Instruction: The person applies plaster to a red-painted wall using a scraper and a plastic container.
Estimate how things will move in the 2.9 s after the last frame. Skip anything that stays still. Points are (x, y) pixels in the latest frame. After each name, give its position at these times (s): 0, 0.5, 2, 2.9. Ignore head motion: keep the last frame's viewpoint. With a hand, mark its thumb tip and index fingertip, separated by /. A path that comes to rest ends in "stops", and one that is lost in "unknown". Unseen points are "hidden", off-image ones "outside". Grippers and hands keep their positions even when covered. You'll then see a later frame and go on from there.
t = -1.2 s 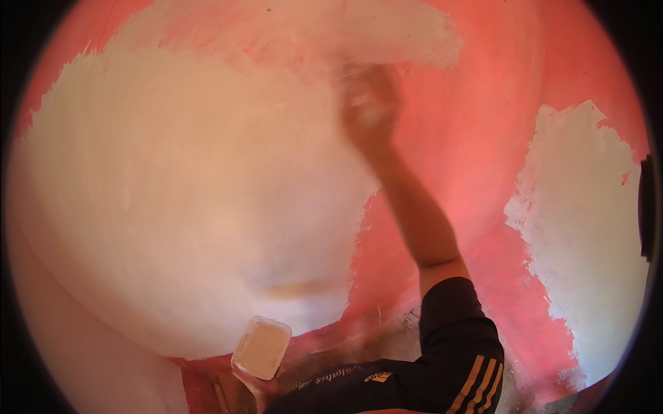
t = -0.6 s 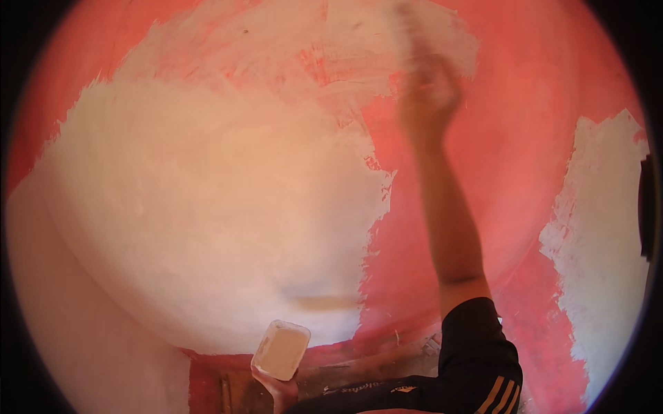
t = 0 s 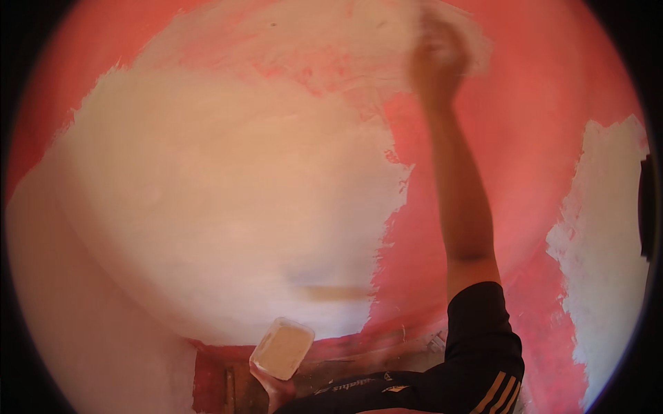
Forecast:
plastic container of plaster: (283, 348) (264, 347) (247, 342) (319, 336)
plaster-covered scraper: (428, 23) (305, 92) (333, 173) (456, 112)
left hand: (248, 360)/(263, 343) (255, 357)/(249, 342) (238, 350)/(237, 336) (288, 343)/(301, 331)
right hand: (412, 43)/(411, 24) (321, 117)/(310, 105) (350, 184)/(346, 176) (452, 144)/(453, 143)

